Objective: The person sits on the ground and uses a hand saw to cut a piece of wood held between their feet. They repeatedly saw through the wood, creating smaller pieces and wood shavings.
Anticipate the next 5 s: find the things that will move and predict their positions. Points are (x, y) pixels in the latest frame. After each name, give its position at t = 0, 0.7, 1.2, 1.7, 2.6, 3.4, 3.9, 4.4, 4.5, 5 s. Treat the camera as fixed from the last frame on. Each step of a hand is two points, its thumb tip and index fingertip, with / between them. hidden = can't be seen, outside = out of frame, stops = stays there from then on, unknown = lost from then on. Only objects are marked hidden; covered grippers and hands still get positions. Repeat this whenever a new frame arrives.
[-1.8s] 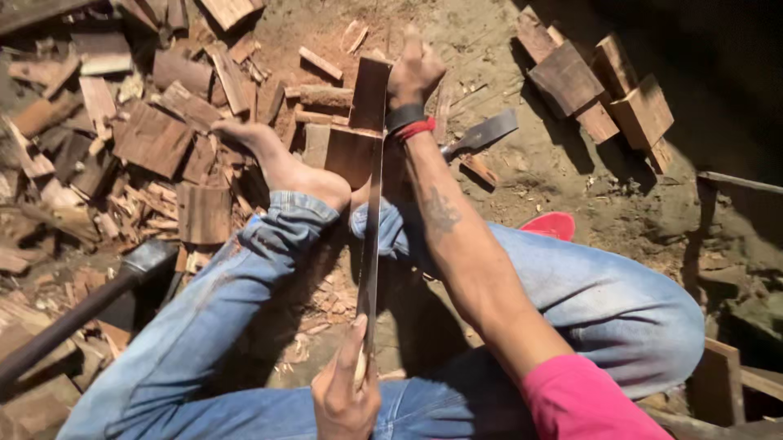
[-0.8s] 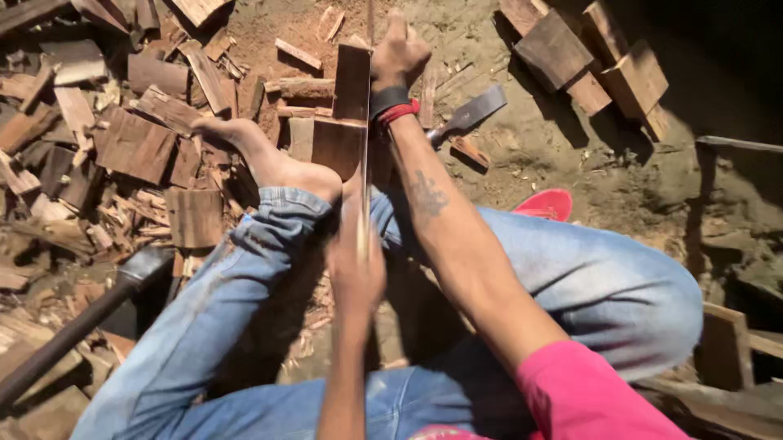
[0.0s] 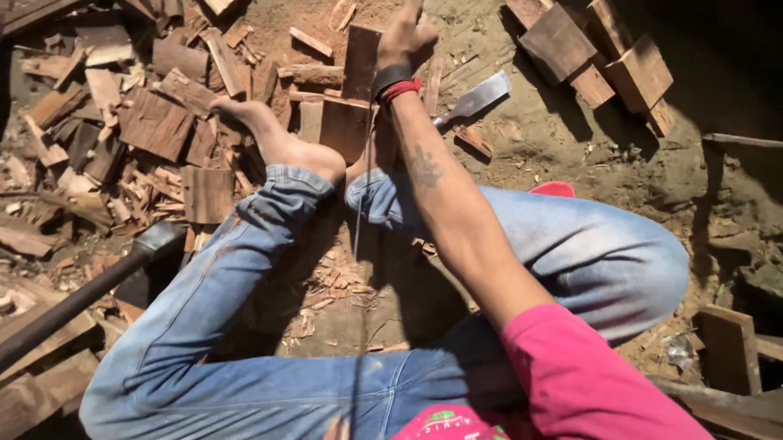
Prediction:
hand saw with pale handle: (361, 312) (241, 244) (272, 223) (292, 216) (301, 165) (295, 110) (297, 92) (292, 98) (303, 129) (291, 92)
notched wooden workpiece: (352, 100) (332, 60) (331, 111) (335, 115) (329, 117) (328, 119) (327, 119) (332, 124) (330, 122) (325, 113)
left hand: (361, 371)/(330, 347) (304, 401)/(262, 393) (322, 378)/(277, 361) (321, 318)/(285, 288) (324, 253)/(296, 227) (330, 193)/(309, 166) (324, 152)/(296, 124) (317, 156)/(288, 120) (328, 200)/(301, 174) (322, 164)/(309, 146)
right hand: outside/(405, 39) (352, 71)/(354, 25) (347, 99)/(295, 83) (325, 125)/(311, 98) (320, 124)/(306, 101) (328, 126)/(312, 103) (323, 120)/(313, 97) (328, 123)/(316, 100) (329, 117)/(318, 100) (326, 118)/(317, 92)

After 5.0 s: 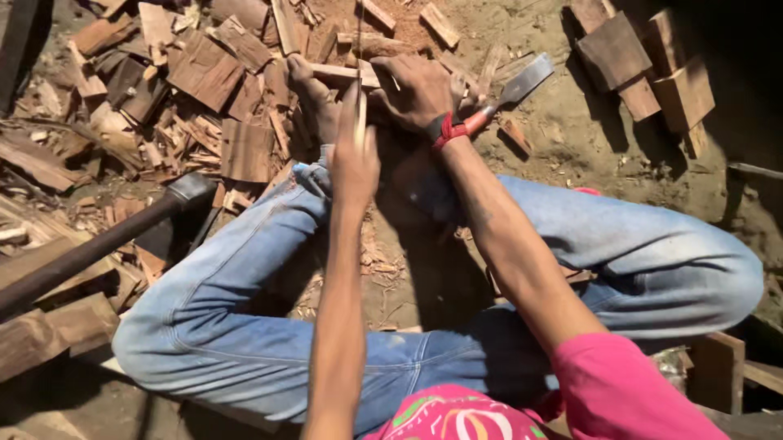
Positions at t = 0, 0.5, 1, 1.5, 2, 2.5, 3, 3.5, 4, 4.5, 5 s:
hand saw with pale handle: (360, 61) (291, 249) (294, 213) (340, 188) (380, 178) (378, 179) (391, 183) (422, 159) (429, 135) (444, 52) (454, 42)
notched wooden workpiece: (382, 88) (386, 79) (424, 19) (409, 72) (396, 75) (395, 80) (401, 88) (398, 89) stops
left hand: (376, 139)/(365, 119) (329, 405)/(296, 386) (336, 364)/(289, 344) (355, 336)/(321, 310) (384, 322)/(354, 290) (383, 315)/(354, 284) (391, 305)/(363, 272) (413, 264)/(398, 229) (416, 241)/(404, 203) (427, 143)/(423, 102) (445, 114)/(435, 73)
right hand: (381, 93)/(379, 65) (380, 80)/(379, 48) outside (410, 88)/(431, 59) (430, 26)/outside (430, 27)/(430, 4) (432, 33)/(430, 6) (454, 13)/(446, 35) (448, 21)/(446, 40) (449, 18)/(448, 38) (456, 27)/(449, 37)

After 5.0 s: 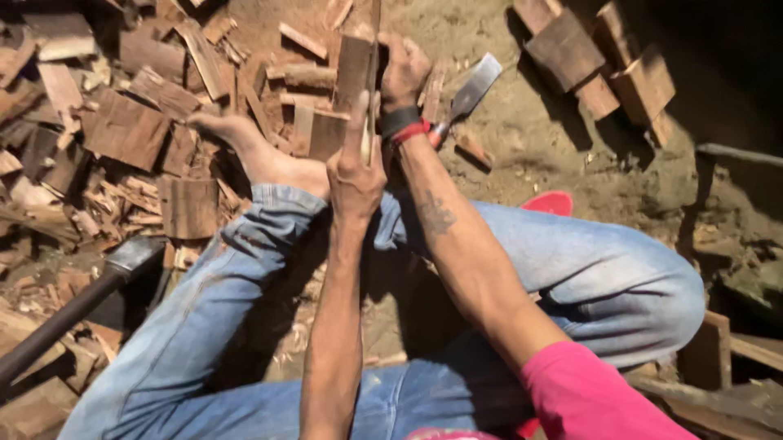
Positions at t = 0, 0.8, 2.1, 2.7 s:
hand saw with pale handle: (373, 67) (351, 197) (369, 137) (359, 214)
left hand: (378, 141)/(361, 101) (358, 325)/(340, 306) (367, 223)/(356, 197) (358, 312)/(350, 299)
right hand: (389, 36)/(384, 47) (392, 37)/(391, 61) (393, 31)/(394, 65) (396, 46)/(399, 79)

